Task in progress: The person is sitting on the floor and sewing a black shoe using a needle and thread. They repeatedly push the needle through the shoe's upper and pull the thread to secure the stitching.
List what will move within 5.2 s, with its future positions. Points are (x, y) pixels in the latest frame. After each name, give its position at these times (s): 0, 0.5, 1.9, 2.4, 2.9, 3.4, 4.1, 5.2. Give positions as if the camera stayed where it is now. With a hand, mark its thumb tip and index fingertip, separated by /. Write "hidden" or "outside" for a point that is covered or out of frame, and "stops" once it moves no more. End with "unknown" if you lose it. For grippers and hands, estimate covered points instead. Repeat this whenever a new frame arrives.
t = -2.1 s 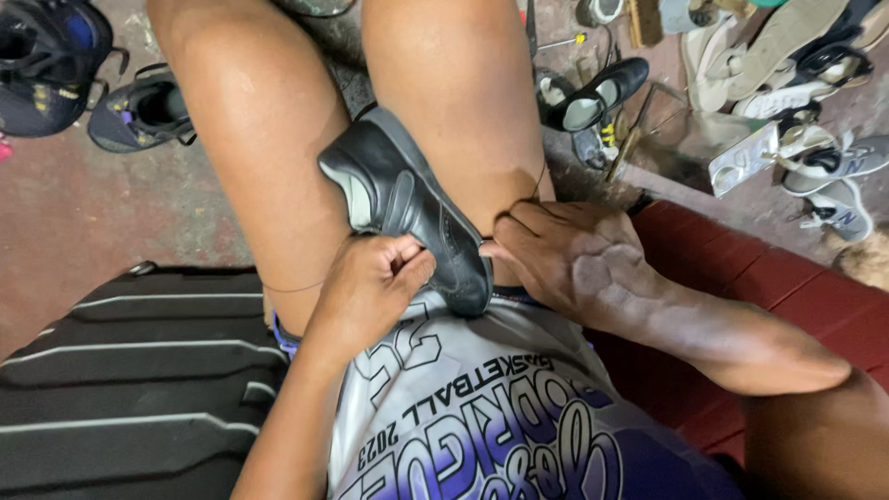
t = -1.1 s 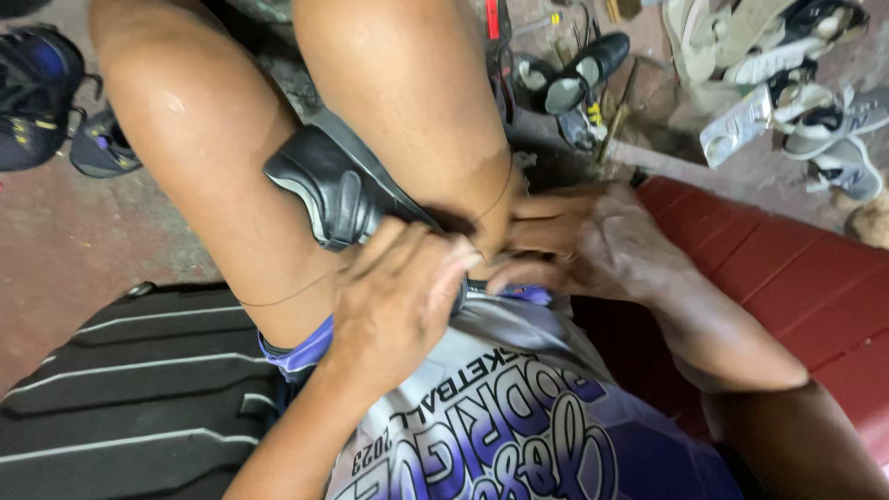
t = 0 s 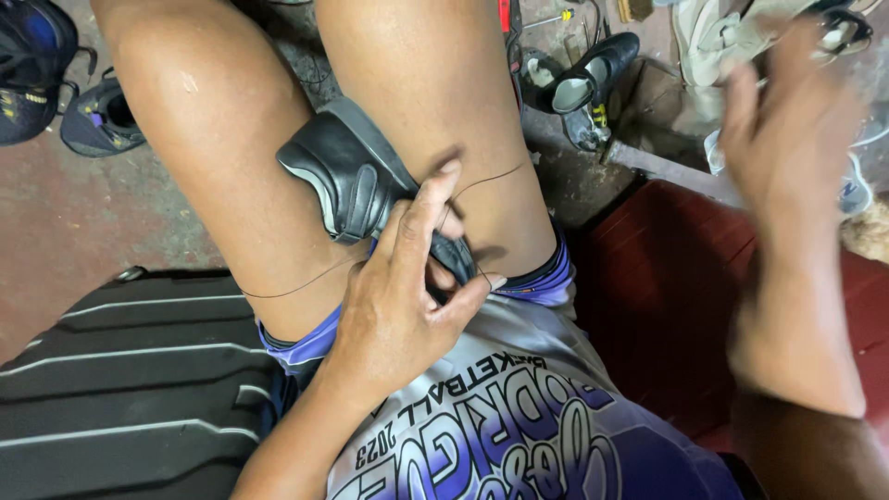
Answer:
black strap shoe: (367, 187) (386, 200) (379, 206) (377, 196) (374, 198) (386, 214) (372, 200) (379, 206)
sewing awl needle: (519, 250) (523, 243) hidden (474, 245) (534, 232) (513, 233) (492, 233) (467, 239)
black sewing thread: (486, 181) (485, 207) (489, 220) (517, 186) (484, 249) (528, 196) (502, 198) (502, 198)
left hand: (486, 286)/(444, 161) (397, 291)/(411, 267) (407, 256)/(391, 265) (328, 269)/(332, 297) (401, 261)/(382, 257) (407, 275)/(373, 311) (431, 269)/(415, 274) (442, 270)/(404, 300)
right hand: (730, 60)/(760, 37) (533, 263)/(501, 211) (505, 312)/(497, 198) (433, 297)/(443, 209) (507, 247)/(517, 249) (433, 273)/(464, 276) (527, 239)/(494, 227) (504, 265)/(478, 238)

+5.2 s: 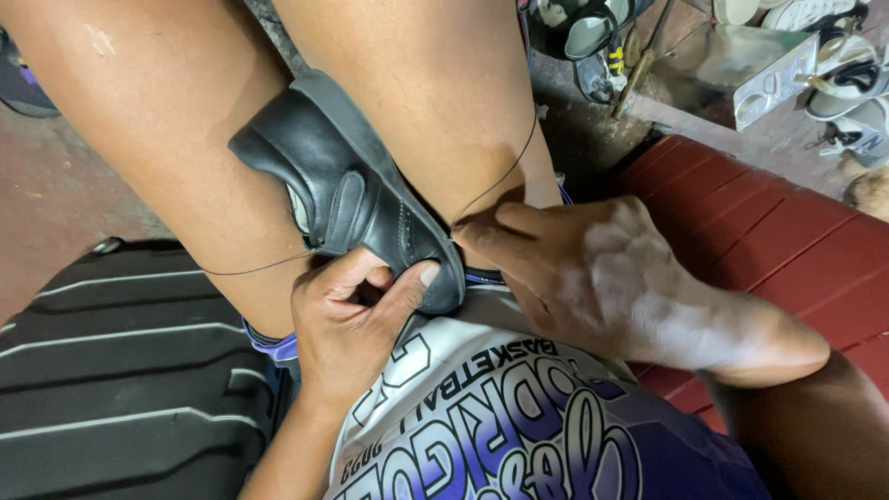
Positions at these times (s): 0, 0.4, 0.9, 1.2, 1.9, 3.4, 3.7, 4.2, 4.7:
black strap shoe: (354, 194) (356, 194) (383, 183) (385, 175) (371, 188) (339, 193) (334, 186) (344, 166) (334, 167)
sewing awl needle: (457, 233) (448, 224) (480, 222) (507, 214) (481, 232) hidden (518, 241) (490, 241) (563, 244)
black sewing thread: (497, 183) (497, 183) (259, 262) (274, 265) (257, 316) (489, 186) (496, 182) (478, 237) (473, 258)
left hand: (429, 266)/(387, 301) (433, 261)/(406, 285) (224, 318)/(231, 316) (342, 312)/(310, 278) (379, 246)/(382, 255) (394, 299)/(372, 267) (493, 266)/(482, 234) (433, 237)/(421, 223) (480, 272)/(476, 177)
right hand: (499, 263)/(469, 232) (482, 247)/(471, 231) (507, 224)/(494, 220) (508, 221)/(494, 214) (495, 238)/(484, 223) (549, 206)/(624, 199) (518, 255)/(584, 230) (485, 237)/(492, 222) (513, 275)/(515, 267)

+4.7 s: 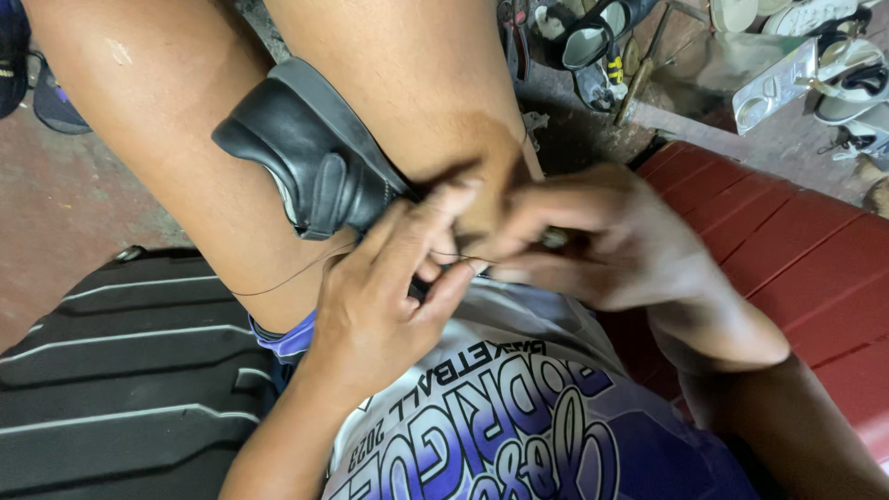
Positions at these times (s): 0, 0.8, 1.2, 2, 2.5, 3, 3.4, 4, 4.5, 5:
black strap shoe: (326, 169) (335, 166) (343, 196) (340, 188) (344, 179) (336, 181) (341, 181) (343, 188) (350, 180) (324, 187)
sewing awl needle: (547, 240) (484, 249) (524, 231) (465, 231) (479, 236) (457, 238) (528, 198) (463, 207) (492, 183) (454, 215)
black sewing thread: (461, 256) (480, 190) (464, 208) (254, 290) (252, 287) (254, 295) (474, 220) (506, 155) (472, 199) (451, 195)
left hand: (469, 270)/(459, 176) (477, 268)/(424, 155) (336, 278)/(333, 265) (322, 276)/(333, 259) (396, 234)/(376, 240) (381, 243)/(336, 286) (384, 250)/(371, 252) (406, 246)/(376, 263) (397, 254)/(394, 267) (399, 258)/(369, 277)
right hand: (500, 271)/(502, 264) (520, 232)/(490, 196) (497, 263)/(490, 191) (419, 274)/(413, 190) (441, 271)/(437, 165) (436, 275)/(441, 222) (504, 210)/(512, 233) (431, 224)/(467, 240) (492, 182)/(483, 224) (532, 193)/(500, 187)

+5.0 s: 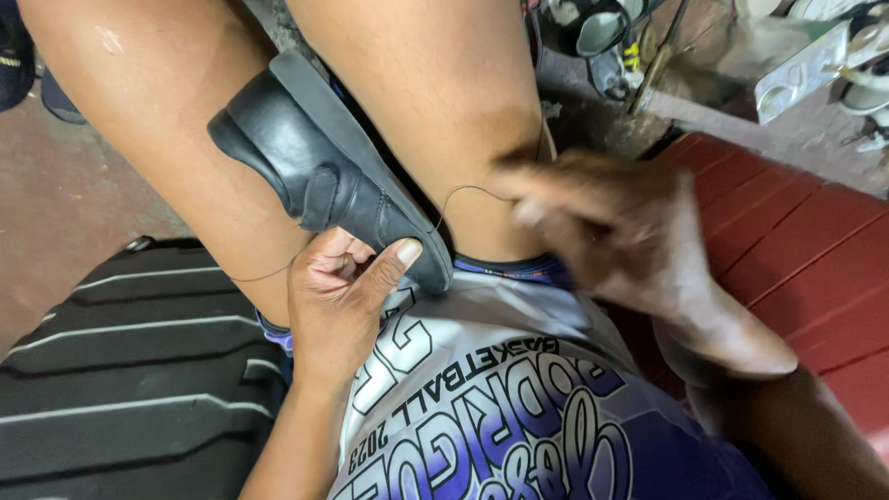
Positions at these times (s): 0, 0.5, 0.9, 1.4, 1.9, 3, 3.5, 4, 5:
black strap shoe: (336, 178) (342, 181) (349, 183) (341, 175) (389, 182) (378, 195) (365, 189) (374, 192) (353, 166)
sewing awl needle: (469, 208) (439, 232) (446, 226) (489, 214) (536, 201) (461, 232) (451, 224) (497, 208) (536, 227)
black sewing thread: (465, 187) (518, 176) (518, 176) (518, 176) (293, 270) (273, 280) (265, 281) (268, 286) (499, 248)
left hand: (411, 251)/(381, 271) (417, 255)/(410, 234) (424, 254)/(390, 286) (420, 248)/(380, 285) (215, 300)/(218, 299) (397, 244)/(388, 266) (410, 246)/(403, 262) (406, 244)/(380, 279) (440, 231)/(436, 202)
right hand: (550, 186)/(517, 180) (492, 240)/(451, 216) (491, 256)/(460, 216) (452, 223)/(458, 220) (494, 221)/(489, 215) (477, 230)/(458, 221) (496, 213)/(470, 197) (486, 214)/(553, 190) (487, 294)/(486, 197)

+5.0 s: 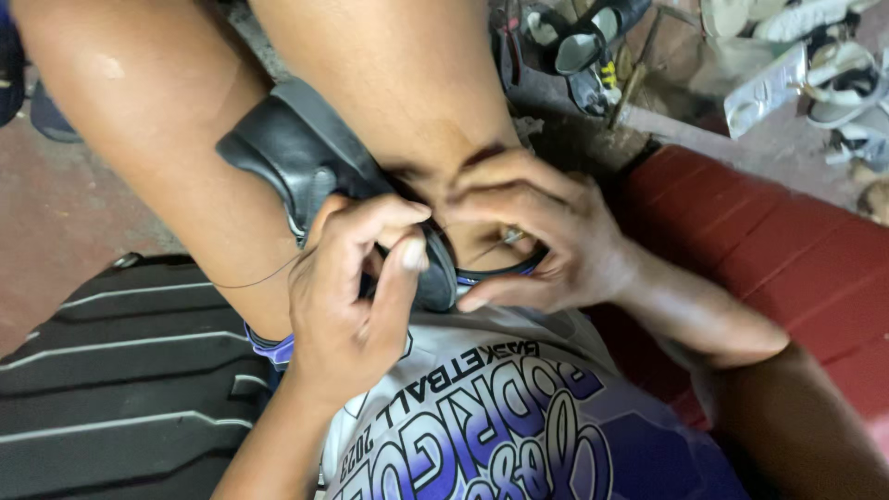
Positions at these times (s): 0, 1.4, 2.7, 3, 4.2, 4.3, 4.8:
black strap shoe: (328, 181) (323, 187) (344, 208) (348, 207) (338, 210) stops
sewing awl needle: (508, 236) (452, 250) (463, 234) (465, 234) (516, 215) (511, 198) (442, 223)
black sewing thread: (472, 257) (432, 230) (289, 296) (262, 295) (442, 241) (444, 232) (474, 146)
left hand: (415, 242)/(409, 214) (381, 290)/(386, 243) (239, 320)/(235, 380) (190, 317)/(198, 343) (360, 267)/(355, 270) (369, 267)/(356, 264) (388, 262)/(372, 273)
right hand: (462, 302)/(460, 209) (475, 233)/(447, 199) (409, 273)/(400, 193) (408, 277)/(405, 194) (474, 231)/(491, 240) (486, 213)/(492, 232) (403, 237)/(426, 245)

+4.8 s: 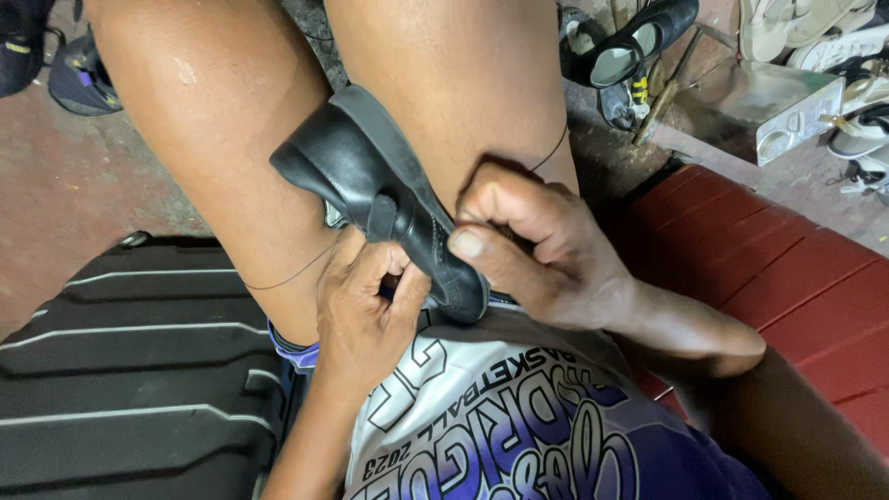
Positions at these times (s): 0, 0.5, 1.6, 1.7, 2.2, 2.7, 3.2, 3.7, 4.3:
sewing awl needle: (497, 229) (532, 189) (456, 252) (458, 248) (449, 241) (453, 244) (519, 232) (511, 231) (464, 247)
black sewing thread: (549, 156) (545, 185) (527, 184) (527, 184) (527, 184) (253, 302) (227, 319) (179, 348) (271, 310)
left hand: (425, 262)/(408, 272) (423, 280)/(413, 258) (423, 269)/(405, 285) (427, 269)/(395, 300) (432, 265)/(396, 303) (340, 304)/(351, 294) (375, 298)/(341, 259) (291, 303)/(307, 316) (410, 271)/(378, 305)
right hand: (458, 240)/(477, 250) (499, 203)/(505, 230) (499, 266)/(468, 242) (504, 261)/(469, 238) (483, 244)/(473, 245) (478, 239)/(464, 238) (502, 240)/(486, 226) (503, 240)/(477, 222) (483, 247)/(473, 245)

